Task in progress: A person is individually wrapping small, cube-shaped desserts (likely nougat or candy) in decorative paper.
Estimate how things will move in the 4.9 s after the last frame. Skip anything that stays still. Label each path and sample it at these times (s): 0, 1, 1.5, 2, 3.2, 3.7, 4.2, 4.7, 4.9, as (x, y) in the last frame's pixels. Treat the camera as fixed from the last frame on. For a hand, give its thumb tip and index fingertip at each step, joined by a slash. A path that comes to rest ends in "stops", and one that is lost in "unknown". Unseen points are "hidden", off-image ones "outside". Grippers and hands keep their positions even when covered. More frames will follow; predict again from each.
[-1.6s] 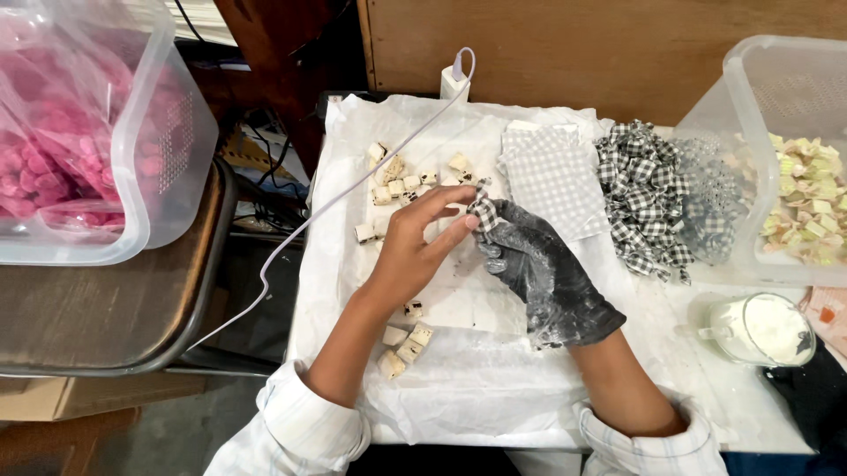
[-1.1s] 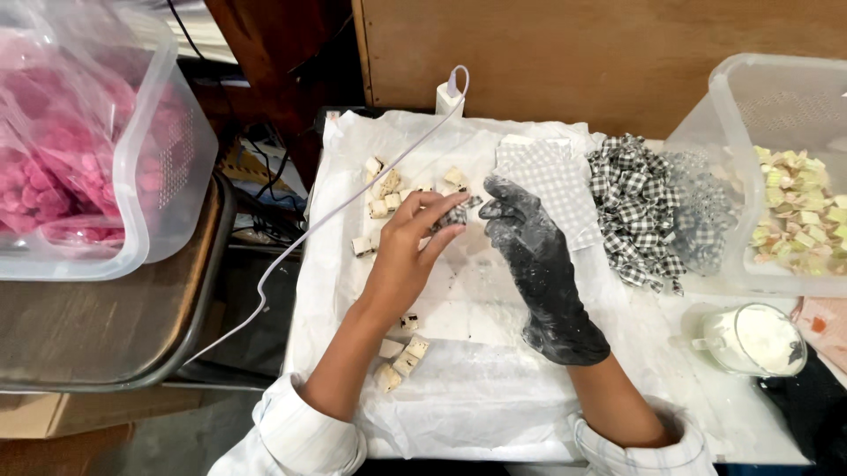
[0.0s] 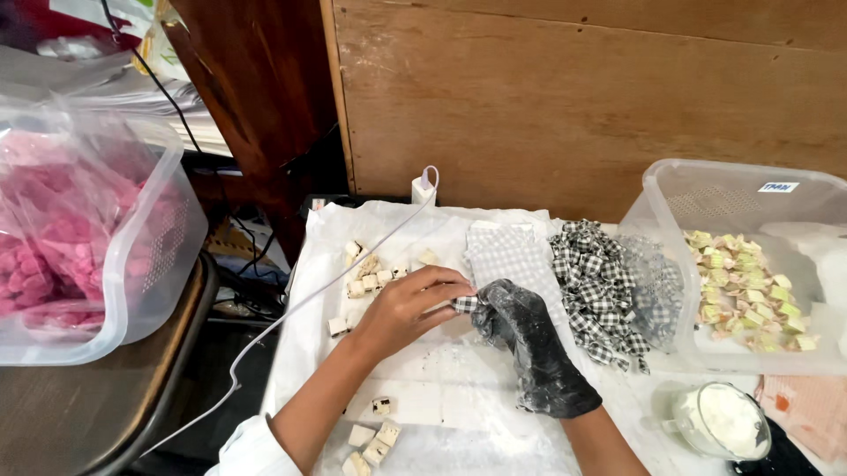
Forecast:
left hand: (459, 306)/(471, 295) (468, 320)/(471, 294) (464, 316)/(461, 294) (460, 311)/(454, 289) (465, 322)/(462, 299) (465, 322)/(463, 299) (463, 316)/(464, 287) (464, 324)/(461, 302) (459, 305)/(462, 296)
right hand: (495, 299)/(488, 293) (490, 305)/(492, 309) (474, 313)/(480, 317) (499, 299)/(483, 296) (481, 317)/(479, 316) (471, 313)/(476, 321) (477, 305)/(480, 291) (461, 320)/(472, 302) (473, 311)/(487, 287)

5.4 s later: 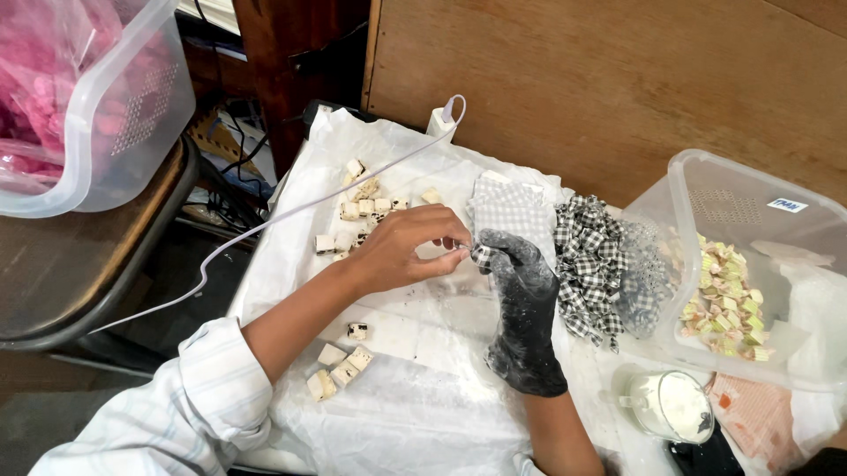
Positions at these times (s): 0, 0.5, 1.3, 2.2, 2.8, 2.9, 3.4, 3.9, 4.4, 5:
candy wrapped in black-and-white checked paper: (482, 255) (478, 258) (482, 260) (476, 268) (469, 251) (474, 253) (471, 256) (468, 255) (471, 254) (471, 272)
left hand: (467, 253)/(469, 249) (463, 250)/(463, 248) (466, 252)/(468, 251) (462, 250)/(464, 245) (460, 252)/(463, 248) (461, 254)/(461, 250) (460, 251)/(457, 250) (456, 247)/(456, 245) (456, 250)/(456, 248) (447, 235)/(452, 231)
right hand: (495, 252)/(496, 235) (490, 259)/(489, 243) (473, 258)/(493, 246) (468, 264)/(485, 252) (473, 267)/(494, 249) (477, 264)/(488, 254) (469, 262)/(483, 250) (469, 263)/(480, 253) (468, 259)/(482, 245) (448, 281)/(459, 257)

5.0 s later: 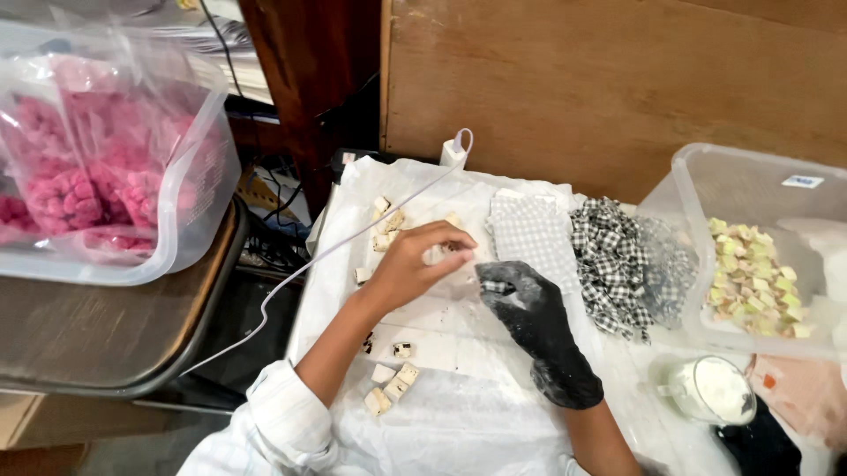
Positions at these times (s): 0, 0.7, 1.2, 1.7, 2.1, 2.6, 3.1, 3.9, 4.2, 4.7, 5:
checked wrapping paper sheet: (533, 238) (533, 238) (533, 238) (463, 231) (405, 225) (379, 209) (372, 208) (390, 218) (459, 235) (463, 234) (435, 228)
white nougat cube with dark specks: hidden hidden hidden hidden hidden hidden hidden (490, 298) (473, 293) stops
left hand: (470, 257)/(474, 252) (417, 224)/(430, 228) (419, 226)/(432, 230) (419, 219)/(448, 228) (374, 221)/(391, 238) (345, 220)/(364, 226) (343, 220)/(362, 221) (363, 223)/(377, 232) (437, 224)/(443, 246) (434, 229)/(441, 256) (408, 222)/(419, 242)
right hand: (476, 296)/(484, 273) (496, 271)/(516, 236) (508, 276)/(515, 263) (478, 273)/(479, 257) (461, 281)/(456, 269) (379, 317)/(387, 279) (414, 289)/(422, 264) (485, 307)/(493, 286) (492, 295)/(498, 283) (487, 339)/(486, 327) (500, 311)/(505, 297)

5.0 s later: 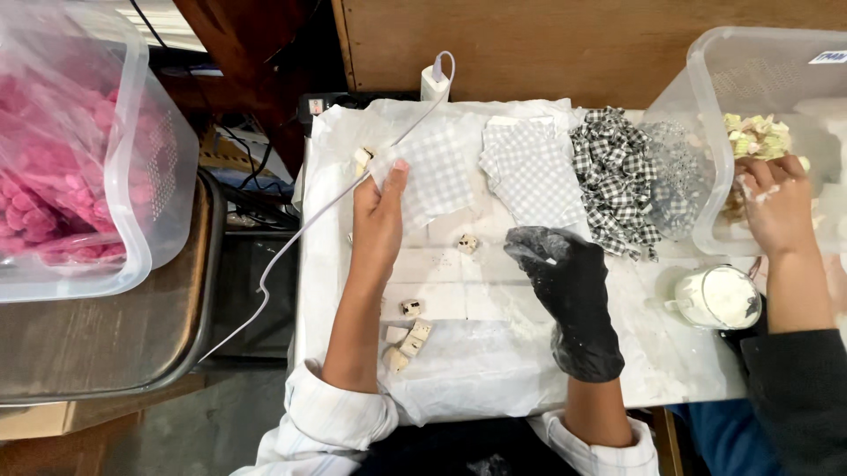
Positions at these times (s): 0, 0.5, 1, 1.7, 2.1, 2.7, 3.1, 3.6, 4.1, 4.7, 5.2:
checked wrapping paper sheet: (427, 175) (429, 176) (434, 176) (424, 177) (415, 176) (435, 183) (435, 181) (475, 212) (470, 206) (470, 199) (489, 208)
white nougat cube with dark specks: (467, 243) (467, 243) (467, 243) (467, 243) (467, 243) (467, 243) (480, 237) (499, 220) (477, 224) (492, 218) (497, 215)
left hand: (397, 171)/(412, 192) (398, 176)/(414, 190) (403, 177)/(419, 197) (403, 174)/(416, 203) (394, 167)/(406, 190) (414, 175)/(427, 171) (410, 176)/(422, 169) (455, 194)/(466, 222) (459, 190)/(456, 197) (444, 197)/(443, 175) (460, 203)/(466, 179)
right hand: (507, 249)/(511, 234) (474, 240)/(477, 225) (463, 251)/(466, 226) (485, 236)/(502, 221) (502, 195)/(542, 168) (462, 244)/(487, 211) (460, 252)/(461, 220) (479, 222)/(510, 210) (468, 219)/(482, 201) (476, 220)/(504, 202) (482, 214)/(508, 204)

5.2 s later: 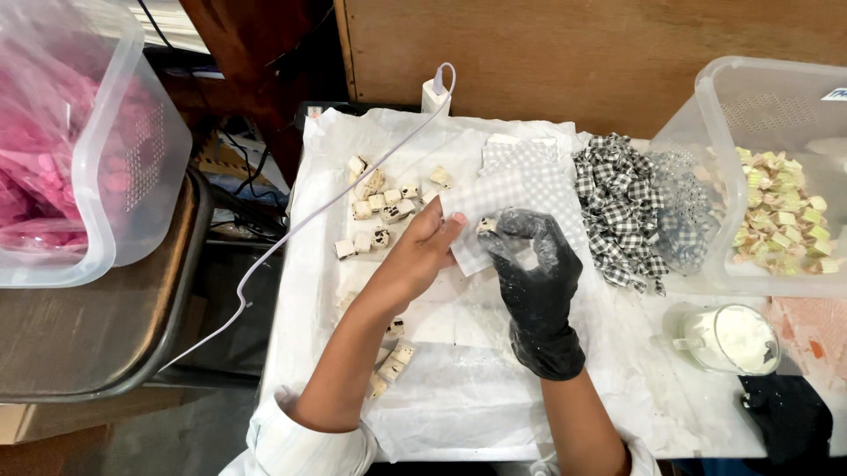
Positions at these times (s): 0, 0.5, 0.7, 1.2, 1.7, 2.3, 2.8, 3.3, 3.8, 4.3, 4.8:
left hand: (452, 216)/(461, 193) (452, 222)/(472, 211) (456, 224)/(476, 217) (436, 215)/(458, 224) (448, 212)/(475, 218) (429, 204)/(445, 197) (438, 214)/(450, 200) (445, 203)/(454, 204) (442, 202)/(474, 199) (463, 223)/(482, 201) (467, 226)/(483, 200)
right hand: (475, 230)/(502, 220) (473, 223)/(507, 216) (472, 223)/(512, 213) (470, 240)/(495, 213) (485, 233)/(527, 203) (499, 228)/(515, 217) (466, 248)/(492, 220) (471, 237)/(494, 220) (484, 225)/(511, 225) (480, 233)/(518, 224) (476, 228)/(507, 218)

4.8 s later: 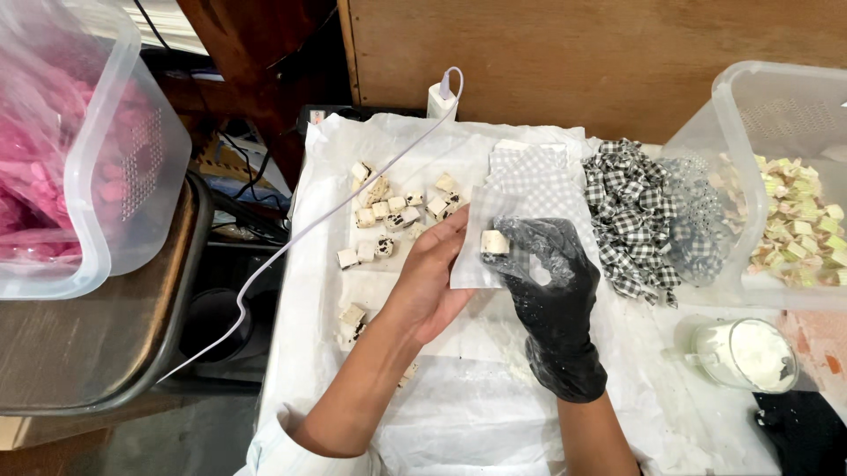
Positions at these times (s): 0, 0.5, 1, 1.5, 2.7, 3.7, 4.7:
checked wrapping paper sheet: (496, 239) (509, 241) (485, 229) (501, 225) (511, 214) (496, 206) (512, 224)
white nougat cube with dark specks: (495, 242) (495, 248) hidden hidden (498, 214) hidden hidden
left hand: (474, 236)/(490, 209) (477, 230)/(481, 201) (457, 220)/(472, 198) (497, 234)/(486, 214) (488, 224)/(494, 207) (495, 228)/(496, 214) (509, 251)/(508, 230)
right hand: (484, 237)/(516, 228) (476, 246)/(514, 231) (475, 248)/(503, 232) (502, 244)/(515, 237) (515, 229)/(543, 203) (521, 259)/(534, 242) (510, 240)/(534, 224)

